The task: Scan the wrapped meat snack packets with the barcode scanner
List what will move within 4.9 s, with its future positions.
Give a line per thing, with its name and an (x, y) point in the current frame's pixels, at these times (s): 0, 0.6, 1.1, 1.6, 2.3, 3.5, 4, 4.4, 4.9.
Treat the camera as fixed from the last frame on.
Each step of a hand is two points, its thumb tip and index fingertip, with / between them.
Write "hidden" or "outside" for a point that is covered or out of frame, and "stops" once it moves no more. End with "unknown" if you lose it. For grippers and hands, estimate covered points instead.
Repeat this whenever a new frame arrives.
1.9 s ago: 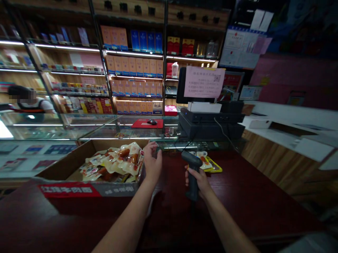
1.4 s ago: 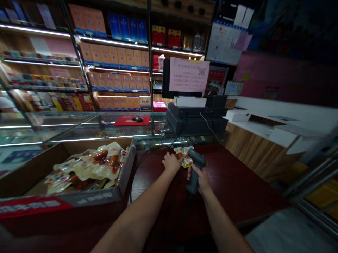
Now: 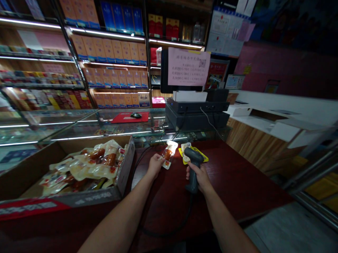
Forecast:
dark gray barcode scanner: (193, 169) (190, 169) (151, 172) (160, 170) (205, 167) (211, 176) (187, 172) (187, 173) (186, 175)
clear and cream meat snack packet: (168, 155) (166, 151) (100, 147) (100, 150) stops
clear and cream meat snack packet: (185, 151) (185, 151) (185, 151) (185, 151) (187, 150) (163, 156) (153, 161) (154, 157) (157, 155)
yellow meat snack packet: (187, 163) (187, 163) (187, 163) (187, 163) (182, 152) (171, 157) (161, 164) stops
yellow meat snack packet: (202, 156) (202, 156) (202, 156) (202, 156) hidden (181, 160) (168, 166) stops
left hand: (165, 159)/(162, 159) (162, 155)/(159, 155) (96, 154)/(92, 156) (101, 150)/(94, 145) (200, 163)/(202, 156) (175, 165)/(181, 160) (157, 158)/(148, 160) (155, 164)/(150, 160) (158, 161)/(153, 156)
right hand: (188, 162)/(188, 168) (185, 163)/(184, 163) (144, 166)/(143, 167) (153, 164)/(153, 165) (201, 162)/(199, 163) (204, 167)/(205, 172) (182, 164)/(182, 166) (182, 167)/(182, 167) (181, 169)/(181, 171)

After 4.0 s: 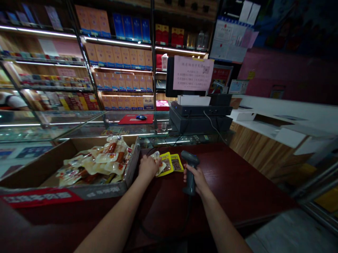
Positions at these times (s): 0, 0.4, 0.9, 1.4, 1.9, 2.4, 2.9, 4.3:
dark gray barcode scanner: (190, 171) (190, 173) (189, 174) (189, 174) (165, 168) (167, 167) (188, 167) (179, 176)
clear and cream meat snack packet: (157, 161) (159, 157) (161, 155) (160, 153) (125, 143) (124, 150) (125, 155) (125, 155)
yellow meat snack packet: (165, 164) (165, 164) (165, 164) (165, 164) (165, 164) (165, 164) (165, 163) (158, 153)
left hand: (161, 158)/(153, 160) (160, 163)/(154, 159) (162, 161)/(157, 156) (161, 159)/(157, 155) (127, 148)/(121, 140) (127, 153)/(124, 153) (165, 163)/(156, 160) (155, 155)/(153, 156)
right hand: (186, 164)/(185, 166) (186, 167)/(185, 167) (185, 168)/(184, 170) (184, 169)/(183, 170) (158, 162)/(158, 163) (162, 162)/(162, 163) (183, 161)/(182, 162) (174, 171)/(173, 173)

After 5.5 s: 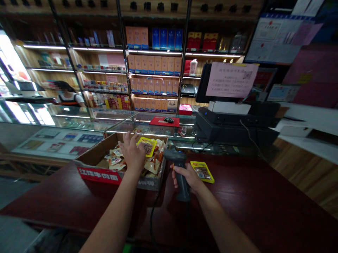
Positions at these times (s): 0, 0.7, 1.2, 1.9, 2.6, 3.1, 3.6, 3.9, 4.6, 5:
dark gray barcode scanner: (180, 173) (222, 180) (219, 182) (217, 186) (213, 181) (189, 174) (200, 174) (214, 179) (210, 182) (211, 181)
yellow meat snack packet: (202, 171) (202, 170) (192, 157) (191, 154) (180, 143) (147, 145) (145, 147) stops
left hand: (141, 143)/(139, 136) (205, 174)/(194, 166) (190, 159)/(188, 159) (190, 158)/(191, 156) (175, 143)/(173, 137) (150, 147)/(145, 142) (148, 149)/(147, 144) (163, 150)/(165, 145) (192, 184)/(197, 183) (193, 185)/(196, 185)
right hand: (173, 167)/(172, 168) (218, 173)/(216, 173) (214, 176)/(211, 175) (209, 178)/(208, 180) (207, 175)/(202, 173) (184, 169)/(180, 168) (196, 169)/(192, 168) (209, 173)/(205, 172) (207, 175)/(202, 175) (207, 174)/(202, 175)

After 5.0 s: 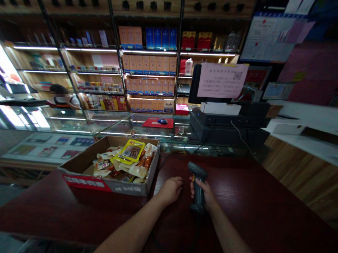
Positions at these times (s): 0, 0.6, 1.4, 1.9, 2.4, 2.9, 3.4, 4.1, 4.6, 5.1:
dark gray barcode scanner: (199, 185) (197, 186) (198, 191) (193, 194) (204, 193) (240, 200) (238, 204) (153, 191) (108, 202) (110, 199)
clear and cream meat snack packet: (147, 160) (148, 158) (162, 171) (163, 172) (173, 173) (209, 172) (215, 173) (211, 173) stops
left hand: (182, 189)/(186, 189) (148, 162)/(141, 163) (157, 172)/(155, 178) (159, 172)/(157, 178) (169, 172)/(168, 176) (205, 171)/(205, 171) (217, 186)/(214, 176) (160, 202)/(159, 187) (115, 204)/(120, 197) (120, 200)/(120, 202)
right hand: (195, 179)/(191, 179) (193, 180)/(190, 179) (191, 186)/(189, 183) (187, 186)/(186, 186) (197, 185)/(195, 182) (232, 190)/(230, 188) (229, 192)/(227, 193) (167, 190)/(163, 184) (135, 147)/(142, 150) (137, 145)/(139, 148)

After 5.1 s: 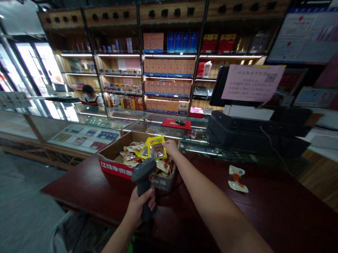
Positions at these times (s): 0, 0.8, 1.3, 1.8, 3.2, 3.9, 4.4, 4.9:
dark gray barcode scanner: (144, 186) (169, 193) (170, 194) (205, 195) (132, 182) (149, 188) (157, 190) (160, 191)
yellow meat snack packet: (145, 150) (145, 150) (145, 150) (145, 150) (151, 148) (187, 159) (189, 160) (194, 159)
yellow meat snack packet: (157, 148) (199, 166) (203, 165) (254, 179) (257, 193) stops
left hand: (154, 189)/(151, 191) (176, 200)/(174, 200) (176, 201)/(174, 201) (215, 199)/(210, 202) (138, 179)/(141, 175) (156, 187)/(157, 189) (164, 191)/(165, 188) (167, 192)/(167, 194)
right hand: (161, 142)/(163, 145) (199, 169)/(205, 165) (202, 168)/(208, 165) (253, 177)/(256, 175) (155, 146)/(159, 148) (196, 158)/(195, 162) (196, 161)/(196, 164) (202, 158)/(201, 163)

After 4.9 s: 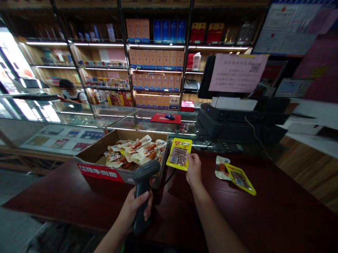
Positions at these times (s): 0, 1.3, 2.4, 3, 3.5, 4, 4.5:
dark gray barcode scanner: (143, 191) (195, 192) (107, 186) (119, 194) (122, 195) (136, 192) (193, 186)
yellow meat snack packet: (179, 154) (234, 179) (229, 182) stops
clear and cream meat snack packet: (150, 148) (150, 148) (147, 149) (156, 146) (154, 148) (171, 148) (222, 165)
left hand: (150, 191)/(151, 193) (203, 191)/(201, 185) (113, 181)/(120, 174) (125, 189)/(131, 191) (128, 191)/(128, 205) (143, 189)/(150, 182) (201, 184)/(200, 180)
right hand: (189, 153)/(188, 157) (242, 173)/(242, 170) (156, 146)/(157, 145) (164, 150)/(168, 152) (162, 151)/(166, 152) (179, 153)/(182, 155) (223, 168)/(227, 172)

